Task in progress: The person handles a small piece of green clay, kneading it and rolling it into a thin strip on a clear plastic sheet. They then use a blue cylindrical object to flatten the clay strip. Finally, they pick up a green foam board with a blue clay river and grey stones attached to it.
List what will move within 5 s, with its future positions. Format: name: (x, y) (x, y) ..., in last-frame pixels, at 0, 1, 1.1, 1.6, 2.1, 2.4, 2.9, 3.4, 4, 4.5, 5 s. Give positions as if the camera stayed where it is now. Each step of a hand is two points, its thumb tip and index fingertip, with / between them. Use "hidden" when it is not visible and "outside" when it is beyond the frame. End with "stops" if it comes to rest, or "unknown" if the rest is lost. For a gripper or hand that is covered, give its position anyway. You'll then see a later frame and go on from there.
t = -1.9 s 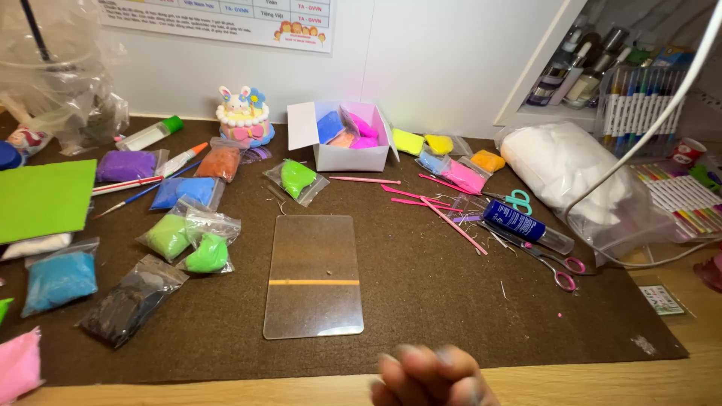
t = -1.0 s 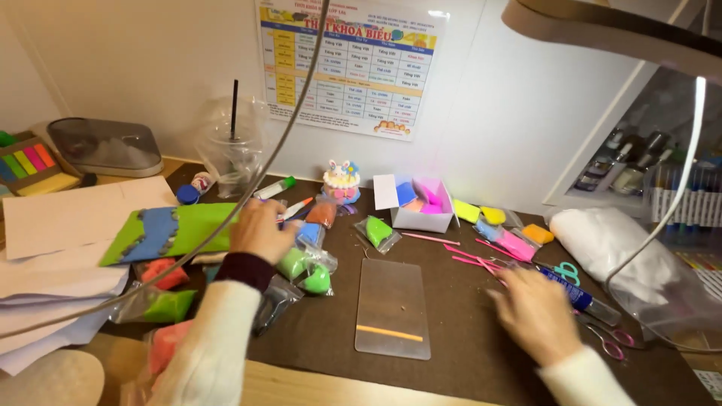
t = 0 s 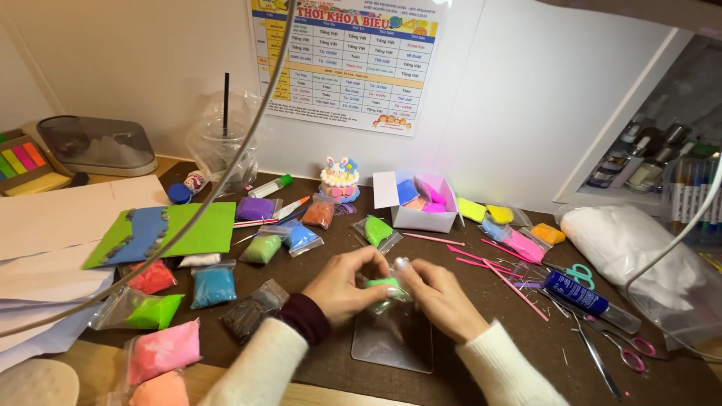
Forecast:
small bag of bright green clay: (384, 290) (388, 286) (389, 287) (379, 273) (346, 258) (342, 254) (336, 248) stops
bag of pale green clay: (262, 248) (262, 248) (262, 248) (262, 248) (267, 241) (368, 244) (408, 268) (415, 290) (413, 294) (408, 297) (409, 299)
left hand: (397, 290)/(386, 280) (394, 266)/(390, 271) (397, 268)/(395, 268) (376, 253)/(370, 263) (285, 253)/(255, 241) (369, 271)/(371, 234) (406, 271)/(395, 279) (393, 281)/(395, 293) (393, 269)/(389, 287) (392, 270)/(391, 288) (399, 272)/(398, 289)
right hand: (399, 263)/(406, 293) (403, 265)/(417, 278) (409, 261)/(427, 282) (392, 274)/(411, 301) (361, 299)/(364, 259) (409, 257)/(402, 264) (410, 275)/(434, 294) (397, 296)/(412, 294) (398, 283)/(400, 296) (403, 284)/(403, 296) (404, 279)/(403, 297)

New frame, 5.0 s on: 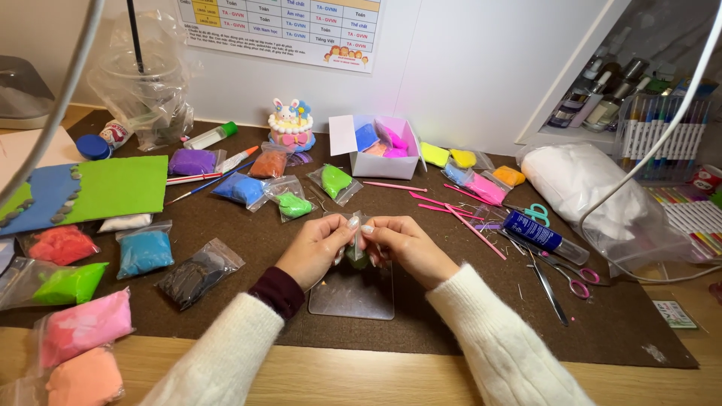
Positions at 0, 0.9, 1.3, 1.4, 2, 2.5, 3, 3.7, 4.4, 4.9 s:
bag of pale green clay: (357, 247) (357, 247) (360, 247) (360, 245) (366, 228) (328, 215) (331, 218) (331, 215) (346, 223) (343, 220)
left hand: (357, 222)/(356, 239) (358, 227)/(354, 246) (363, 225)/(364, 244) (359, 226)/(358, 246) (357, 220)/(351, 228) (344, 230)/(339, 226) (354, 230)/(342, 228) (347, 235)/(336, 209) (354, 247)/(355, 199) (340, 219)/(345, 206)
right hand: (362, 228)/(362, 247) (361, 238)/(362, 251) (350, 243)/(363, 254) (348, 237)/(362, 251) (371, 226)/(379, 240) (385, 258)/(368, 237) (401, 269)/(402, 262) (383, 198)/(381, 196) (372, 234)/(363, 217) (372, 232)/(359, 206)

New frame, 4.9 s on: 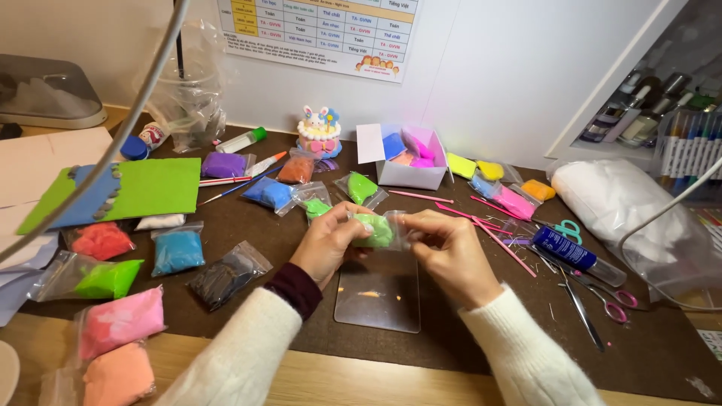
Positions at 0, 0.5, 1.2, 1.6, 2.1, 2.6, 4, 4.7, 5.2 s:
bag of pale green clay: (376, 231) (373, 239) (356, 237) (360, 241) (369, 249) (366, 238) (326, 214) (361, 235) (369, 236)
piece of pale green clay: hidden hidden hidden hidden hidden (388, 241) (406, 246) (393, 268) (393, 268)
left hand: (370, 230)/(374, 217) (362, 232)/(365, 229) (344, 208)/(354, 227) (346, 206)/(355, 224) (357, 211)/(367, 229) (347, 199)/(357, 218) (311, 184)/(322, 200) (342, 199)/(355, 220) (351, 202)/(352, 226)
right hand: (403, 245)/(390, 218) (384, 259)/(388, 237) (360, 260)/(363, 233) (368, 265)/(373, 245) (367, 269)/(382, 260) (385, 257)/(382, 233) (417, 248)/(415, 225) (379, 247)/(378, 239) (389, 246)/(376, 237)

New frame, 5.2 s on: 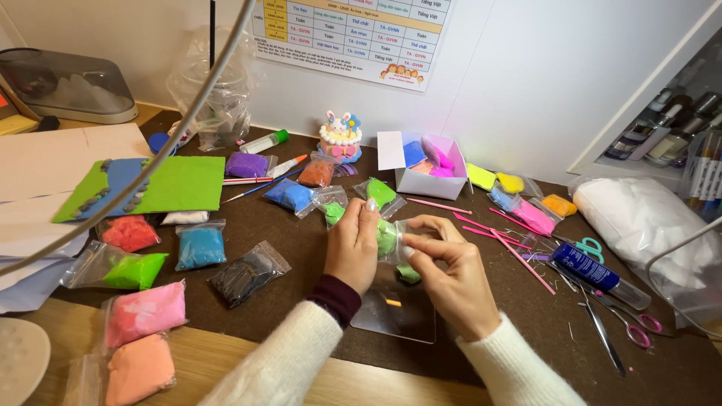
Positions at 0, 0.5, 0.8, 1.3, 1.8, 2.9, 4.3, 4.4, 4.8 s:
bag of pale green clay: (387, 239) (365, 224) (379, 229) (397, 235) (402, 248) (388, 270) (388, 283) (390, 282) (394, 278)
left hand: (370, 204)/(370, 229) (341, 190)/(355, 213) (357, 192)/(367, 220) (392, 207)/(385, 217) (403, 238)/(401, 232) (407, 230)/(404, 250) (407, 223)/(404, 260) (411, 225)/(402, 259) (413, 233)/(403, 256)
right hand: (407, 251)/(394, 240) (449, 244)/(422, 225) (438, 238)/(418, 217) (415, 233)/(420, 248) (428, 227)/(428, 225) (402, 248)/(401, 266) (395, 258)/(404, 277) (398, 254)/(407, 276) (410, 238)/(418, 278)

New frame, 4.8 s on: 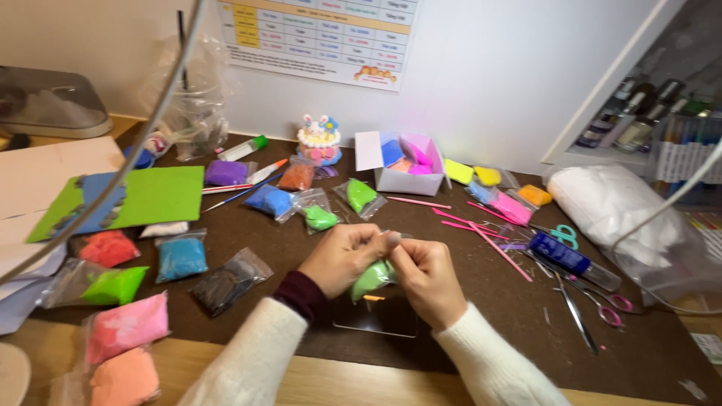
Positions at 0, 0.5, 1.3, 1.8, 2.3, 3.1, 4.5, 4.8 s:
bag of pale green clay: (373, 277) (295, 223) (272, 235) stops
piece of pale green clay: hidden (395, 267) (401, 238) (408, 250) (405, 233) (404, 252) (406, 236) (409, 238)
left hand: (391, 233)/(383, 256) (299, 220)/(274, 200) (402, 239)/(404, 251) (411, 238)/(413, 265) (394, 223)/(398, 253) (393, 235)/(380, 276) (388, 219)/(396, 232) (388, 226)/(392, 238)
right hand: (389, 237)/(399, 276) (397, 283)/(399, 260) (399, 255)/(392, 225) (390, 249)/(389, 248) (410, 231)/(404, 234) (394, 253)/(395, 242) (408, 245)/(397, 236) (406, 243)/(398, 237)

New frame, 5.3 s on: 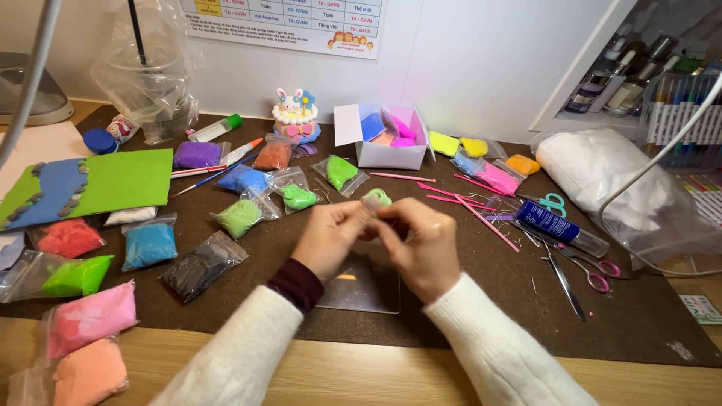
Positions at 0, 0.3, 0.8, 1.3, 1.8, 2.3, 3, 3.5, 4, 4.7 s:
piece of pale green clay: (377, 200) (360, 220) (325, 258) (330, 259) (330, 259) (330, 259) (330, 259) (330, 259) hidden hidden
blue cylindrical bottle: (561, 228) (561, 228) (561, 228) (561, 228) (548, 201) (375, 249) (376, 267) (394, 228) (374, 238) (371, 234)
left hand: (379, 203)/(386, 217) (367, 208)/(366, 224) (356, 289)/(346, 232) (370, 300)/(349, 231) (368, 297)/(346, 225) (369, 307)/(342, 227) (369, 309)/(354, 233) (370, 306)/(352, 229) (371, 306)/(350, 230) (371, 301)/(346, 223)
right hand: (373, 220)/(376, 213) (380, 225)/(387, 180) (348, 286)/(342, 244) (462, 209)/(452, 180) (541, 210)/(538, 176) (382, 264)/(363, 234) (380, 280)/(368, 251) (396, 238)/(388, 213) (381, 253)/(366, 227) (373, 246)/(357, 212)

